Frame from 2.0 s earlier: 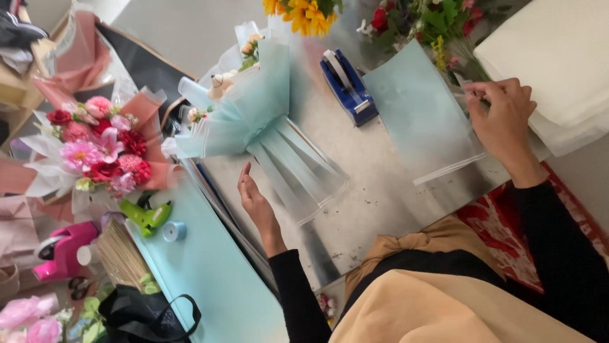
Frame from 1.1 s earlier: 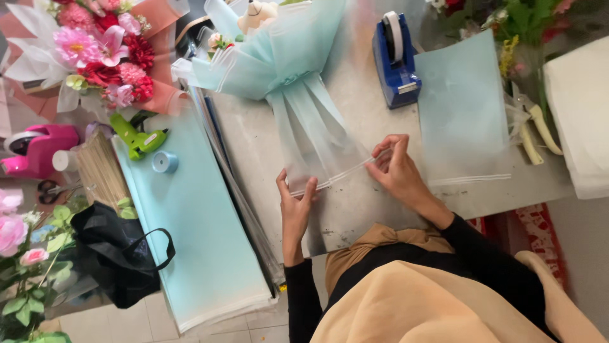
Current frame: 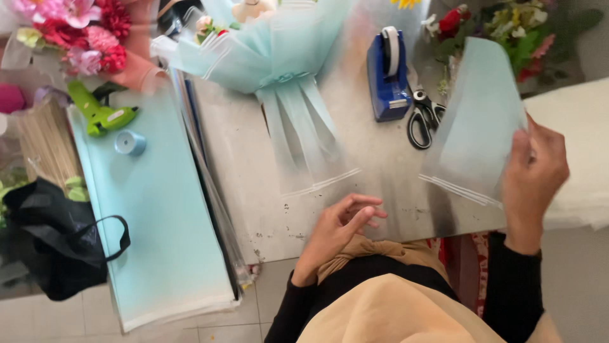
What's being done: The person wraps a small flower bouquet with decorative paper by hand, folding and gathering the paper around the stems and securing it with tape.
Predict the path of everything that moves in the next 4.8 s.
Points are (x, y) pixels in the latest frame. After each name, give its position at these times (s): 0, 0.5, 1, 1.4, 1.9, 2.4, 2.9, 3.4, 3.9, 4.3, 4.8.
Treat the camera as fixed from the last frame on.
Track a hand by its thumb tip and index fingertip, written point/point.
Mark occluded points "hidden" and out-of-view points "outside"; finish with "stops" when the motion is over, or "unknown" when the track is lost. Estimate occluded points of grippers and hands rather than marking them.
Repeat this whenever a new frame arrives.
light blue translucent wrapping sheet: (479, 129) (382, 153) (348, 143) (335, 134) (365, 158) (375, 170) (379, 190) (376, 209) (374, 217) stops
light blue translucent wrapping sheet: hidden hidden (457, 122) (481, 131) stops
left hand: (373, 214)/(383, 209) (348, 148)/(344, 140) (330, 137)/(326, 132) (324, 142)/(324, 134) (331, 181)/(317, 186) (381, 190)/(368, 183) (390, 208)/(373, 209) (391, 225)/(377, 225) (381, 219)/(365, 213) (379, 217)/(342, 195) (371, 211)/(343, 189)
right hand: (524, 136)/(528, 119) (430, 160)/(424, 145) (485, 102)/(486, 102) (478, 109)/(498, 71) (403, 149)/(414, 148) (394, 184)/(397, 187) (394, 210)/(394, 203) (395, 220)/(393, 218) (393, 221)/(395, 215) (390, 219)/(402, 203) (382, 213)/(381, 205)

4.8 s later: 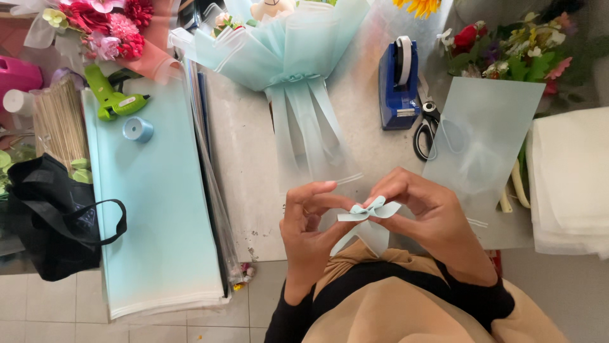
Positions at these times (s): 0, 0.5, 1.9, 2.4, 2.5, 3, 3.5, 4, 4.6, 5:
light blue translucent wrapping sheet: (365, 224) (355, 206) (280, 149) (285, 165) (302, 178) (294, 192) (276, 190) (284, 200) (281, 202) (293, 191)
left hand: (360, 218)/(333, 194) (355, 194)/(329, 158) (207, 114)/(193, 119) (240, 131)/(214, 115) (272, 146)/(238, 125) (287, 179)/(249, 161) (268, 179)/(233, 150) (277, 194)/(239, 158) (271, 187)/(232, 145) (294, 176)/(265, 137)
right hand: (371, 221)/(371, 213) (363, 189)/(377, 189) (331, 214)/(349, 196) (403, 190)/(408, 174) (390, 167)/(393, 154) (299, 173)/(302, 170) (279, 181)/(282, 177) (282, 187)/(288, 160) (284, 182)/(294, 180) (293, 170)/(298, 165)

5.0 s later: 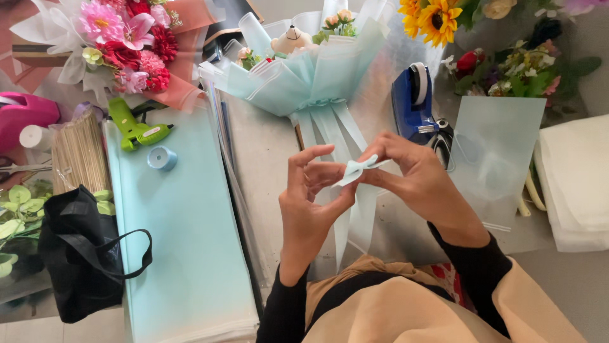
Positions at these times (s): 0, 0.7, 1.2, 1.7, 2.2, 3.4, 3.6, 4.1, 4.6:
light blue translucent wrapping sheet: (358, 202) (343, 183) (337, 177) (276, 212) (277, 205) (372, 158) (370, 157) (375, 172) (376, 181)
left hand: (357, 188)/(329, 153) (339, 149)/(333, 147) (334, 142)/(326, 142) (249, 165)/(242, 167) (260, 170)/(254, 175) (366, 122)/(356, 129) (361, 129)/(352, 136) (356, 137)/(348, 140) (349, 139)/(338, 144)
right hand: (356, 182)/(359, 177) (341, 158)/(345, 107) (357, 162)/(357, 143) (427, 127)/(429, 125) (433, 131)/(435, 138) (403, 154)/(389, 119) (385, 152)/(392, 125) (377, 128)/(396, 119) (361, 132)/(382, 123)

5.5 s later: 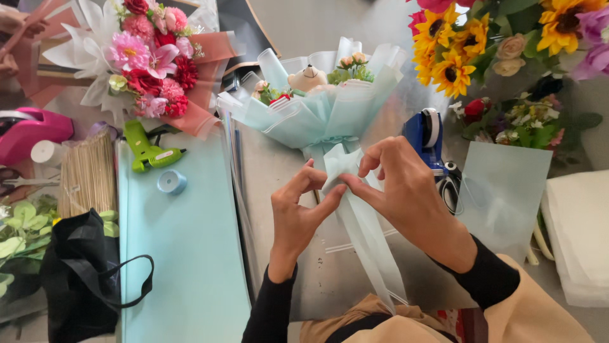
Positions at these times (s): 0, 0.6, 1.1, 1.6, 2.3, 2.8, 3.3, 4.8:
light blue translucent wrapping sheet: (365, 227) (337, 247) (314, 224) (313, 206) (327, 200) (328, 201) (325, 195) (326, 207)
left hand: (344, 191)/(326, 198) (316, 202)/(313, 199) (307, 177)/(306, 174) (308, 160)/(304, 156) (314, 159)/(311, 161) (317, 159)/(312, 163) (318, 153)/(312, 156) (313, 160)/(307, 151)
right hand: (348, 182)/(373, 178) (320, 203)/(322, 196) (316, 173)/(318, 166) (312, 159)/(317, 154) (319, 155)/(325, 152) (320, 152)/(325, 150) (324, 145)/(329, 143) (455, 157)/(463, 156)

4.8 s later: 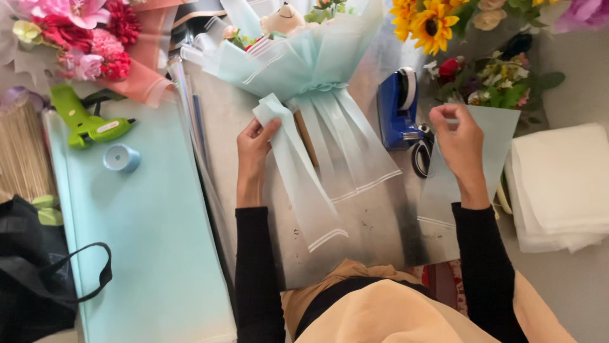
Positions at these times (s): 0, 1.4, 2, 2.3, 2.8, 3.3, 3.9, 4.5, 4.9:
light blue translucent wrapping sheet: (300, 176) (321, 206) (326, 198) (330, 195) (353, 206) (353, 213) (354, 210) (333, 195) (314, 159)
left hand: (284, 125)/(276, 116) (292, 147)/(283, 150) (302, 146)/(292, 148) (301, 147)/(290, 146) (317, 162)/(307, 164) (316, 169)/(302, 170) (319, 169)/(308, 174) (311, 151)/(305, 146) (293, 117)/(292, 116)
right hand: (431, 118)/(438, 117) (414, 148)/(413, 154) (413, 150)/(415, 154) (415, 167)/(423, 167) (379, 170)/(389, 101) (333, 163)/(343, 105) (338, 177)/(355, 97) (328, 139)/(329, 134) (311, 109)/(315, 107)

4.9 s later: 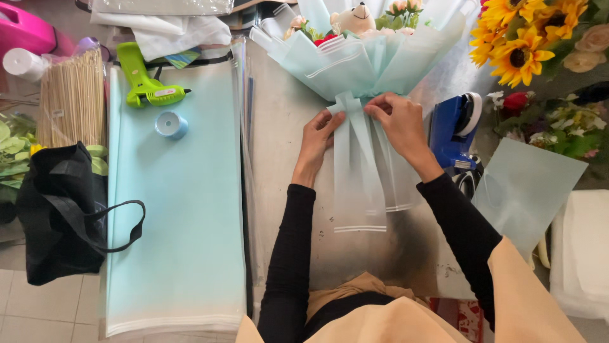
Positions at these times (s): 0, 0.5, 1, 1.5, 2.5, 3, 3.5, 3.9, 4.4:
left hand: (348, 117)/(346, 116) (344, 112)/(342, 114) (339, 112)/(335, 113) (339, 110)/(337, 112) (338, 109)/(337, 112) (338, 110)/(336, 112) (338, 110)/(337, 112) (344, 108)/(337, 109) (345, 108)/(338, 109)
right hand: (366, 113)/(370, 112) (364, 104)/(369, 105) (363, 102)/(369, 105) (365, 101)/(370, 105) (366, 101)/(372, 105) (359, 102)/(377, 102) (368, 102)/(379, 98) (398, 160)/(415, 154) (368, 214)/(392, 213)

